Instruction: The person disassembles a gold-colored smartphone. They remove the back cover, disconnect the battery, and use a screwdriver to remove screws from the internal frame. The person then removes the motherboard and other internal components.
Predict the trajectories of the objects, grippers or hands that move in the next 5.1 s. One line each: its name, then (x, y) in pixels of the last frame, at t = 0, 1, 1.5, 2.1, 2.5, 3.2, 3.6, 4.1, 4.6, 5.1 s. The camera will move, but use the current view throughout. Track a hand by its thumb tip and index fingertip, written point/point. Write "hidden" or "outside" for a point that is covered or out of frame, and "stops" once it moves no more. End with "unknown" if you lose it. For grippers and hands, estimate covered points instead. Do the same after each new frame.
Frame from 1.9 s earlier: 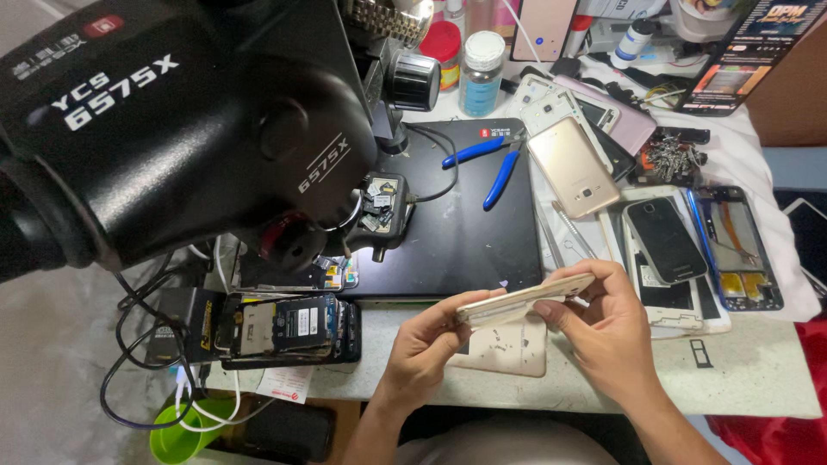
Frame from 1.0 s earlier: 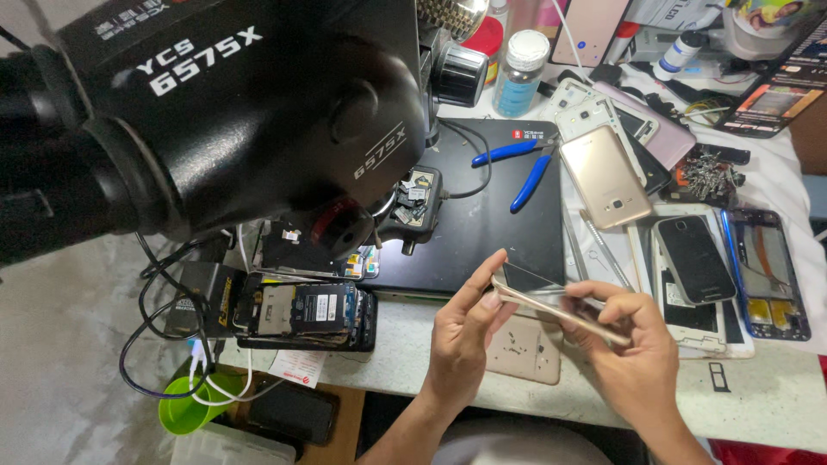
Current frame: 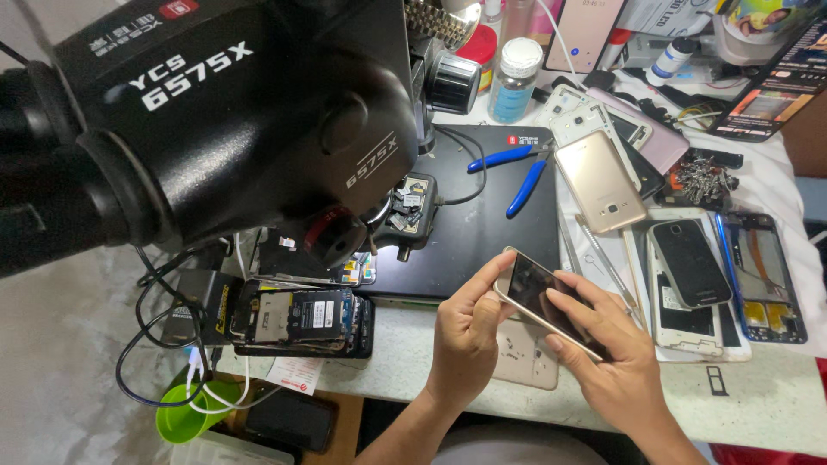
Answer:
gold smartphone: (552, 305) (544, 301) (543, 301) (552, 303) (577, 250) (512, 365) (534, 398) (555, 426) (564, 431) (562, 432)
metal tweezers: (569, 245) (569, 245) (569, 245) (569, 245) (569, 245) (569, 245) (569, 245) (569, 245) (572, 262) (578, 281)
metal craft knife: (605, 261) (605, 261) (605, 261) (605, 261) (605, 261) (605, 261) (618, 244) (605, 252) (623, 260) (623, 260)
left hand: (492, 291)/(510, 257) (493, 288)/(500, 249) (492, 289)/(506, 252) (505, 291)/(510, 255) (538, 243)/(533, 191) (468, 320)/(483, 274) (496, 359)/(513, 313) (534, 396)/(552, 352) (543, 403)/(561, 361) (550, 399)/(568, 365)
right hand: (547, 341)/(551, 294) (540, 334)/(544, 290) (534, 335)/(544, 290) (542, 336)/(554, 293) (582, 290)/(580, 244) (632, 357)/(635, 341) (618, 297)/(629, 274) (598, 294)/(598, 281) (577, 299)/(586, 274) (603, 297)/(604, 277)

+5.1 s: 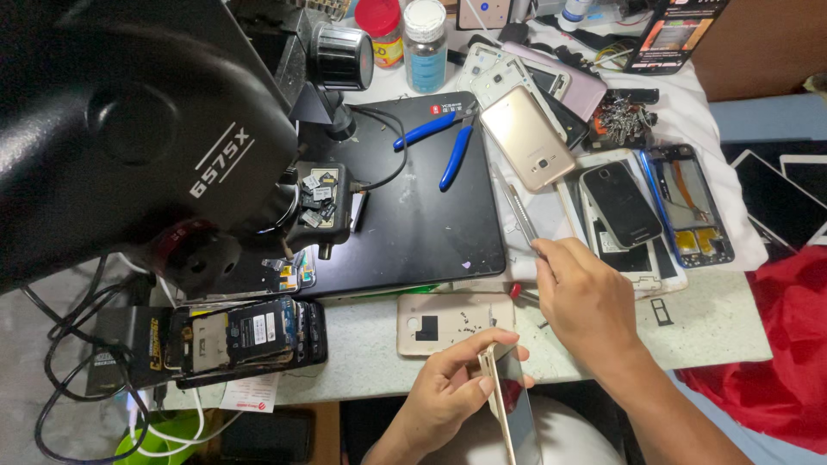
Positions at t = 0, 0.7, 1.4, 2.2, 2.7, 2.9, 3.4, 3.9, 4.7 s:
gold smartphone: (512, 407) (513, 406) (447, 329) (471, 300) (471, 314) (463, 314) (457, 307) (451, 304) (449, 303)
metal tweezers: (517, 252) (528, 279) (602, 231) (537, 274) (535, 286) (517, 267) (521, 259) (526, 252) (526, 252)
blue phone frame: (686, 205) (686, 205) (686, 205) (686, 205) (686, 205) (686, 205) (686, 205) (688, 189) (710, 198)
left hand: (494, 377)/(513, 339) (498, 376)/(514, 337) (411, 309)/(415, 254) (451, 273)/(449, 223) (448, 287)/(446, 239) (434, 287)/(435, 236) (426, 282)/(426, 233) (419, 280)/(419, 235) (417, 281)/(418, 234)
right hand: (538, 264)/(536, 244) (536, 276)/(513, 262) (652, 235)/(636, 222) (539, 292)/(538, 272) (527, 300)/(535, 289) (523, 293)/(518, 275) (524, 238)/(514, 207) (664, 207)/(705, 175) (652, 256)/(681, 232)

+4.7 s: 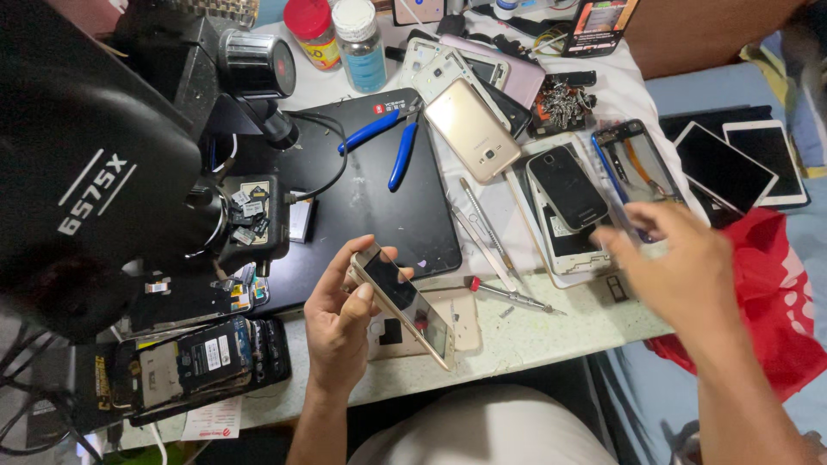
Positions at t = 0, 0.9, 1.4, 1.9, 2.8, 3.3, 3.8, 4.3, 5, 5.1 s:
gold smartphone: (403, 305) (403, 301) (401, 302) (429, 334) (417, 330) (423, 320) (422, 346) (396, 354) (405, 328) (405, 326)
stack of white tablet and phones: (569, 207) (595, 188) (584, 203) (564, 225) stops
shiny gold phone back cover: (472, 132) (468, 135) (457, 157) stops
left hand: (367, 286)/(368, 239) (367, 280)/(369, 234) (367, 279)/(370, 234) (405, 308)/(405, 257) (393, 341)/(382, 289) (403, 339)/(379, 295) (374, 368)/(360, 332) (367, 360)/(361, 319) (360, 332)/(364, 301) (354, 330)/(364, 303)
right hand: (600, 240)/(627, 213) (601, 266)/(620, 183) (564, 289)/(596, 211) (502, 317)/(523, 242) (426, 360)/(409, 300) (422, 353)/(419, 309) (434, 361)/(422, 330) (404, 387)/(387, 330) (407, 366)/(382, 311) (405, 365)/(380, 308)

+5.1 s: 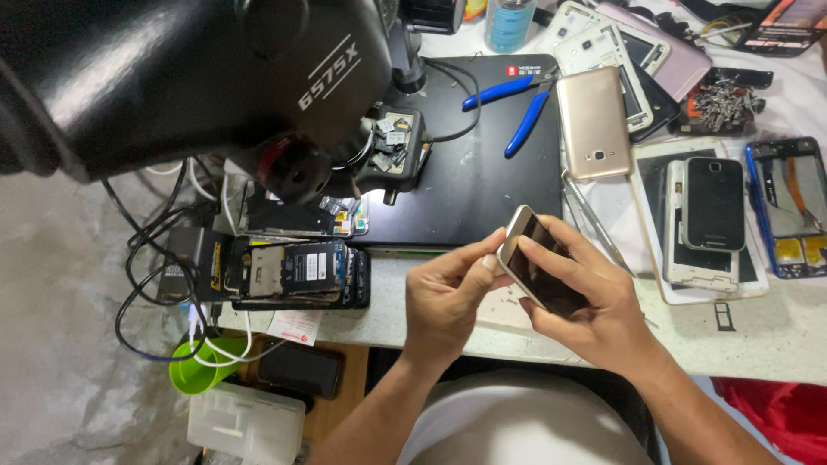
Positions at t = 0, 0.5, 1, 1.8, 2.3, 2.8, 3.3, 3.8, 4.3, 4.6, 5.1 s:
gold smartphone: (544, 265) (546, 279) (547, 284) (543, 287) (542, 296) (523, 238) (555, 233) (558, 236) (558, 237) (554, 242) (546, 255)
left hand: (491, 257)/(503, 234) (483, 265)/(491, 239) (485, 278)/(501, 234) (468, 269)/(485, 248) (479, 294)/(497, 266) (456, 270)/(475, 246) (513, 302)/(521, 260) (525, 302)/(530, 270) (528, 298)/(530, 273) (528, 286)/(527, 253) (522, 271)/(522, 230)
right hand: (527, 307)/(525, 240) (538, 322)/(512, 266) (539, 326)/(510, 275) (541, 326)/(530, 235) (573, 323)/(520, 252) (554, 272)/(572, 169) (544, 218)/(587, 161) (544, 223)/(585, 159) (549, 216)/(579, 159) (542, 224)/(574, 160) (532, 239)/(556, 172)

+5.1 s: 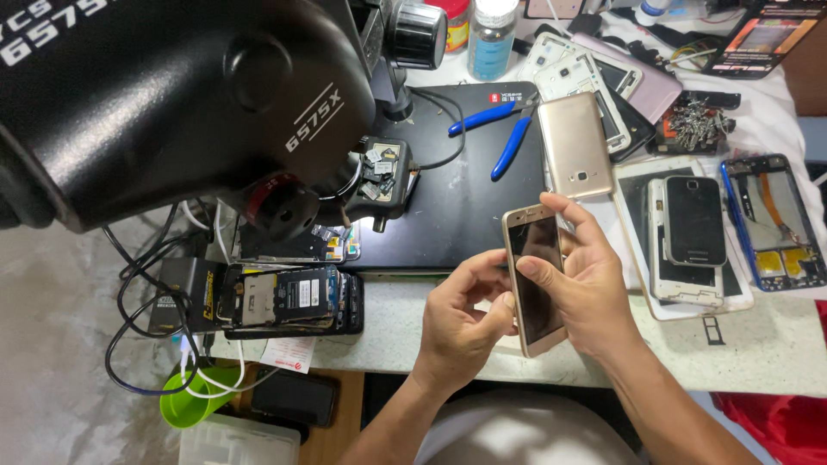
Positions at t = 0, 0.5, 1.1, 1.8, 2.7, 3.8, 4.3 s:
gold smartphone: (536, 280) (540, 302) (536, 301) (553, 286) (563, 294) (551, 247) (545, 248)
left hand: (514, 296)/(512, 256) (505, 281)/(503, 233) (479, 264)/(490, 253) (488, 297)/(496, 278) (501, 311)/(508, 289) (513, 303)/(522, 306) (492, 287)/(504, 313)
right hand: (522, 266)/(544, 199) (522, 284)/(535, 218) (504, 328)/(533, 214) (529, 324)/(551, 237) (542, 339)/(544, 249) (570, 217)/(537, 215) (562, 223)/(537, 216)

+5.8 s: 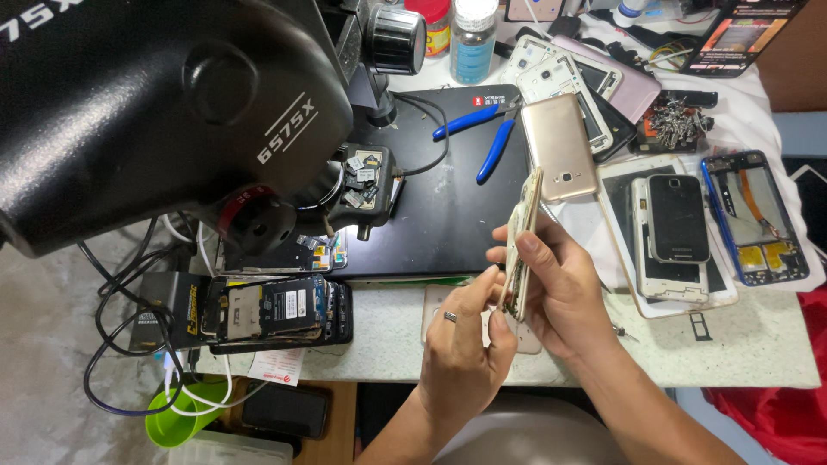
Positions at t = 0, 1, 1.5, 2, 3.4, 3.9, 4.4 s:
gold smartphone: (521, 245) (530, 242) (524, 242) (496, 240) (502, 244) stops
left hand: (500, 311)/(491, 267) (494, 289)/(458, 237) (472, 230)/(516, 218) (449, 229)/(505, 207) (474, 230)/(508, 213) (483, 230)/(507, 205) (490, 238)/(496, 199)
right hand: (530, 235)/(512, 226) (576, 211)/(501, 210) (573, 221)/(529, 218) (524, 327)/(542, 268) (534, 308)/(522, 280) (531, 308)/(525, 286) (529, 314)/(528, 285)

